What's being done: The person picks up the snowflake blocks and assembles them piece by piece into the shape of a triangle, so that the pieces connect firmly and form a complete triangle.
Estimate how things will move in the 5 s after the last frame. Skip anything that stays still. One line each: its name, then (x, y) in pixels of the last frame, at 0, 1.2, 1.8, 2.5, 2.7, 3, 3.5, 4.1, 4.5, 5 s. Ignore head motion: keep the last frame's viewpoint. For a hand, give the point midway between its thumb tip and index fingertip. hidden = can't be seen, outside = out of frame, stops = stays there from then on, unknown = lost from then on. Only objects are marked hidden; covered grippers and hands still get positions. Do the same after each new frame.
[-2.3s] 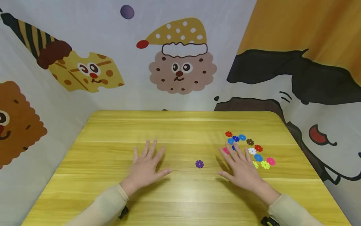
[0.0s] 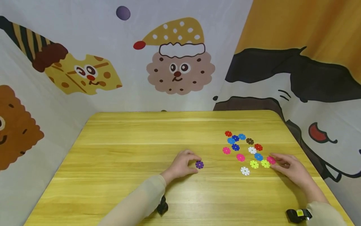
purple snowflake block: (200, 164) (198, 167) (195, 162) (195, 158) (196, 158) (195, 157) (193, 156) (191, 156) (184, 155) (177, 154)
pink snowflake block: (271, 160) (273, 161) (276, 160) (236, 153) (220, 153) (206, 154) (200, 155) (197, 154) (191, 154) (183, 154)
left hand: (201, 166) (197, 167) (195, 163) (195, 159) (196, 158) (196, 158) (193, 157) (191, 156) (184, 155) (177, 154)
right hand: (273, 161) (274, 162) (278, 160) (237, 153) (221, 154) (206, 155) (201, 157) (198, 156) (215, 155) (241, 166)

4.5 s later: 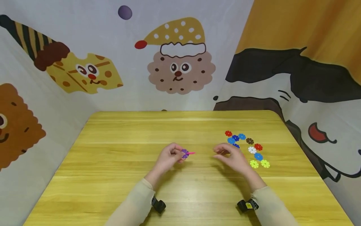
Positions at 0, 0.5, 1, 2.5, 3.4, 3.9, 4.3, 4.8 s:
purple snowflake block: (184, 154) (177, 154) (176, 154) (186, 155) (187, 156) (185, 154) (184, 155) (179, 154)
pink snowflake block: (191, 153) (184, 153) (182, 154) (192, 155) (193, 156) (191, 154) (189, 155) (185, 153)
white snowflake block: (245, 170) (245, 170) (245, 170) (207, 155) (199, 155) (197, 154) (195, 155) (191, 154)
left hand: (185, 154) (178, 154) (176, 154) (185, 155) (187, 156) (196, 156) (197, 157) (193, 156)
right hand: (215, 154) (241, 166) (245, 171) (207, 155) (199, 154) (198, 153) (199, 153) (227, 155)

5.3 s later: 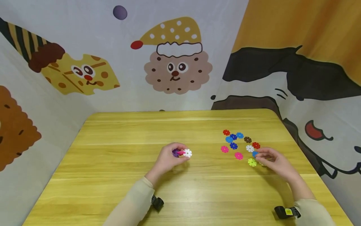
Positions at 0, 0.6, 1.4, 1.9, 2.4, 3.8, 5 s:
purple snowflake block: (176, 153) (170, 150) (168, 150) (171, 151) (176, 153) (176, 152) (173, 148)
pink snowflake block: (181, 153) (175, 150) (173, 151) (176, 151) (181, 153) (181, 153) (180, 148)
white snowflake block: (187, 153) (181, 152) (179, 151) (182, 153) (188, 154) (188, 152) (186, 150)
yellow snowflake block: (262, 163) (262, 163) (264, 162) (256, 158) (212, 155) (195, 152) (194, 150)
left hand: (189, 155) (183, 153) (181, 154) (184, 154) (189, 156) (190, 155) (190, 149)
right hand: (258, 156) (266, 160) (265, 163) (258, 157) (215, 156) (198, 154) (197, 152)

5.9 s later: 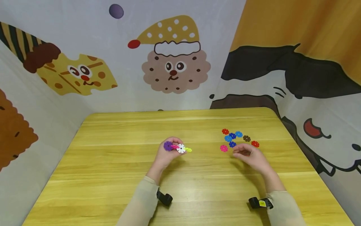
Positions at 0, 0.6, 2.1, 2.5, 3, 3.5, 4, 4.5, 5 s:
purple snowflake block: (168, 146) (163, 145) (161, 145) (163, 145) (168, 146) (169, 147) (168, 144) (176, 135) (183, 127)
pink snowflake block: (174, 147) (169, 146) (168, 146) (170, 146) (175, 147) (176, 149) (175, 146) (180, 139) (185, 132)
white snowflake block: (181, 148) (175, 147) (174, 148) (176, 148) (181, 149) (182, 150) (180, 149) (184, 144) (188, 137)
yellow snowflake block: (251, 161) (251, 161) (251, 160) (226, 154) (199, 153) (194, 154) (192, 155) (192, 154) (192, 149)
right hand: (235, 153) (253, 156) (252, 159) (228, 154) (201, 152) (195, 153) (193, 153) (195, 153) (196, 148)

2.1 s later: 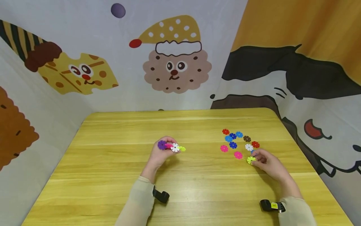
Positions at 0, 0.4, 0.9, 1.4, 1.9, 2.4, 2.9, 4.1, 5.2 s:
purple snowflake block: (162, 145) (163, 145) (169, 146) (170, 147) (169, 144) (176, 135) (183, 127) (180, 127) (177, 127)
pink snowflake block: (169, 146) (170, 146) (175, 147) (176, 149) (175, 146) (180, 139) (186, 132) (181, 131) (178, 131)
white snowflake block: (175, 148) (176, 147) (182, 149) (182, 150) (181, 149) (185, 144) (188, 137) (182, 136) (179, 136)
yellow snowflake block: (182, 149) (184, 149) (189, 150) (188, 152) (187, 151) (189, 149) (190, 143) (183, 142) (180, 142)
yellow snowflake block: (251, 160) (226, 154) (200, 153) (195, 153) (192, 154) (193, 154) (192, 149) (184, 148) (181, 148)
left hand: (178, 149) (180, 149) (185, 150) (186, 151) (185, 150) (184, 146) (192, 151) (185, 150) (182, 150)
right hand: (253, 159) (229, 154) (202, 152) (196, 152) (194, 153) (195, 152) (196, 147) (220, 150) (240, 155)

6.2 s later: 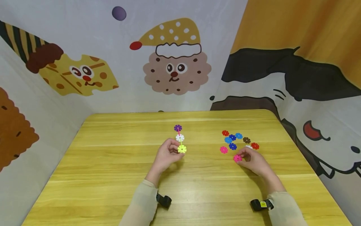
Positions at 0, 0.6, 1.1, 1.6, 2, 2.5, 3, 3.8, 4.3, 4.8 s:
purple snowflake block: (178, 128) (182, 128) (186, 131) (187, 131) (188, 130) (190, 129) (188, 128) (186, 128) stops
pink snowflake block: (179, 133) (182, 133) (186, 135) (187, 135) (188, 134) (190, 133) (188, 134) (186, 134) stops
white snowflake block: (180, 137) (183, 138) (187, 140) (187, 139) (188, 138) (189, 137) (188, 139) (186, 139) stops
yellow snowflake block: (181, 143) (184, 143) (187, 145) (187, 144) (188, 144) (188, 143) (188, 145) (186, 145) stops
pink snowflake block: (237, 158) (212, 154) (196, 151) (196, 150) (196, 149) (195, 149) (196, 151) (193, 150) stops
right hand: (239, 159) (214, 155) (198, 152) (198, 150) (198, 151) (196, 151) (199, 151) (252, 152) (257, 155) (257, 156)

